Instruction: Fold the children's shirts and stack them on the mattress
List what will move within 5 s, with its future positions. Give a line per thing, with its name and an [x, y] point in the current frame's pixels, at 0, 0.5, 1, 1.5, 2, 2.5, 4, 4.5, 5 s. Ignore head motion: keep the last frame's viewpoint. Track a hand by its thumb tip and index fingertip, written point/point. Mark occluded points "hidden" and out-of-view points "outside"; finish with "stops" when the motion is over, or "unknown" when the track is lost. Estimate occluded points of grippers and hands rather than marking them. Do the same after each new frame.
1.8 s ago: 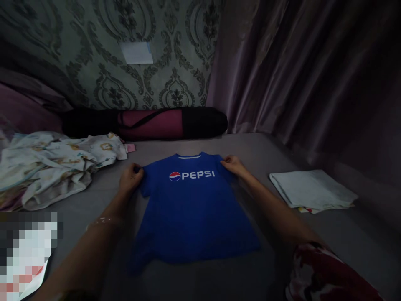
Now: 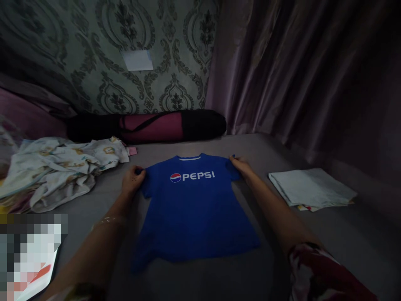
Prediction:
blue Pepsi children's T-shirt: [192, 205] [193, 205] [194, 206] [193, 203] [193, 201] [194, 207] [196, 208] [196, 209] [198, 215]
left hand: [145, 170]/[143, 171] [142, 170]/[141, 171] [142, 171]/[142, 169] [142, 168]/[139, 167] [136, 210]/[130, 207] [145, 269]/[140, 242] [145, 254]/[142, 239] [128, 276]/[142, 254] [133, 283]/[149, 269]
right hand: [230, 157]/[230, 163] [233, 160]/[235, 161] [200, 164]/[202, 159] [197, 162]/[200, 155] [230, 197]/[224, 182] [256, 251]/[240, 223] [251, 226]/[247, 226] [262, 238]/[249, 229] [267, 245]/[255, 247]

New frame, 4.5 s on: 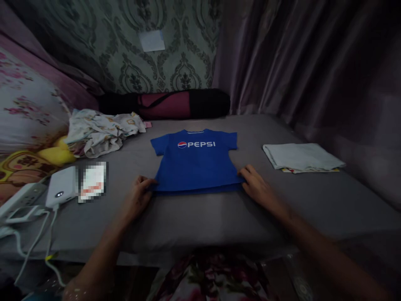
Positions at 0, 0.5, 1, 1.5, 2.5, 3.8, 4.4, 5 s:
left hand: [150, 191]/[158, 184] [153, 194]/[162, 191] [156, 194]/[157, 196] [196, 173]/[194, 163] [163, 150]/[160, 151] [184, 143]/[184, 139] [182, 138]/[178, 135] [195, 183]/[193, 171]
right hand: [245, 183]/[237, 178] [248, 186]/[239, 188] [246, 187]/[244, 190] [205, 165]/[205, 156] [170, 154]/[169, 151] [201, 140]/[205, 136] [205, 135]/[206, 131] [210, 178]/[206, 167]

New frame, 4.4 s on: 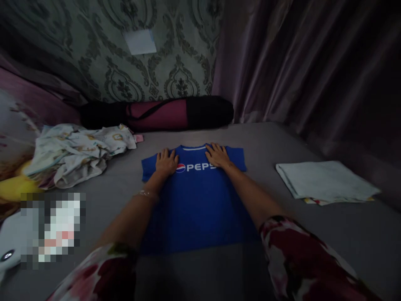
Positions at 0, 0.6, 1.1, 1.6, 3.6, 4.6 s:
left hand: [178, 157]/[174, 151] [195, 225]/[192, 203] [150, 235]/[155, 212] [176, 192]/[173, 194] [212, 151]/[207, 150] [233, 220]/[239, 216]
right hand: [206, 152]/[207, 145] [214, 218]/[209, 198] [248, 221]/[242, 201] [262, 220]/[255, 214] [243, 238]/[233, 231] [228, 162]/[221, 162]

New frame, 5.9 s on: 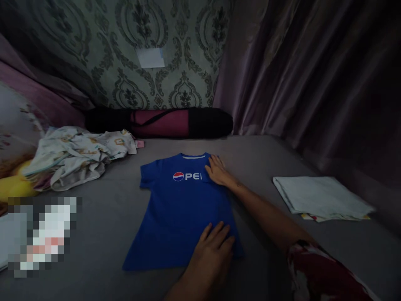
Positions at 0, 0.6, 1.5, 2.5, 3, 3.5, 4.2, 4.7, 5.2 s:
left hand: [231, 251]/[237, 238] [231, 253]/[236, 239] [233, 257]/[235, 240] [210, 226]/[214, 222] [208, 225]/[212, 222] [209, 226]/[212, 221] [210, 228]/[215, 224] [205, 223]/[210, 220] [200, 221]/[205, 218]
right hand: [207, 166]/[210, 158] [207, 164]/[213, 157] [206, 161]/[209, 156] [201, 166]/[199, 163] [209, 166]/[207, 167] unknown

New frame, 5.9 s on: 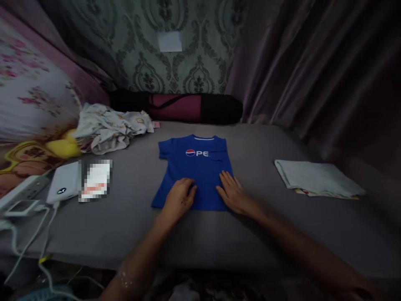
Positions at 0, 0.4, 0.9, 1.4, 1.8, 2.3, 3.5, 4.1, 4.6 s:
blue Pepsi children's T-shirt: [197, 172] [197, 172] [195, 173] [194, 172] [197, 171] [196, 172] [206, 174] stops
left hand: [194, 186]/[196, 183] [161, 185]/[160, 183] [165, 184]/[161, 192] [162, 188]/[157, 201] [160, 192]/[157, 201] [160, 193]/[156, 201] [183, 197]/[183, 196] [188, 195]/[184, 201] [179, 194]/[183, 189]
right hand: [217, 185]/[219, 172] [191, 167]/[190, 159] [185, 141]/[190, 136] [183, 141]/[185, 137] [155, 148]/[160, 147] [164, 146]/[162, 146] [198, 142]/[200, 142] [200, 144]/[198, 141] [186, 137]/[185, 134]

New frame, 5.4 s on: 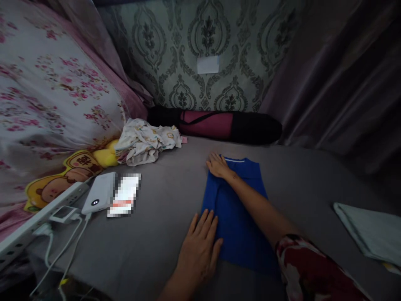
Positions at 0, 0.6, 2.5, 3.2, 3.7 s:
left hand: [220, 240]/[222, 219] [213, 236]/[216, 217] [213, 238]/[220, 229] [212, 235]/[217, 228] [193, 224]/[198, 218]
right hand: [208, 161]/[210, 155] [203, 173]/[208, 165] [217, 173]/[211, 171] [205, 167]/[211, 159] [217, 181]/[209, 174]

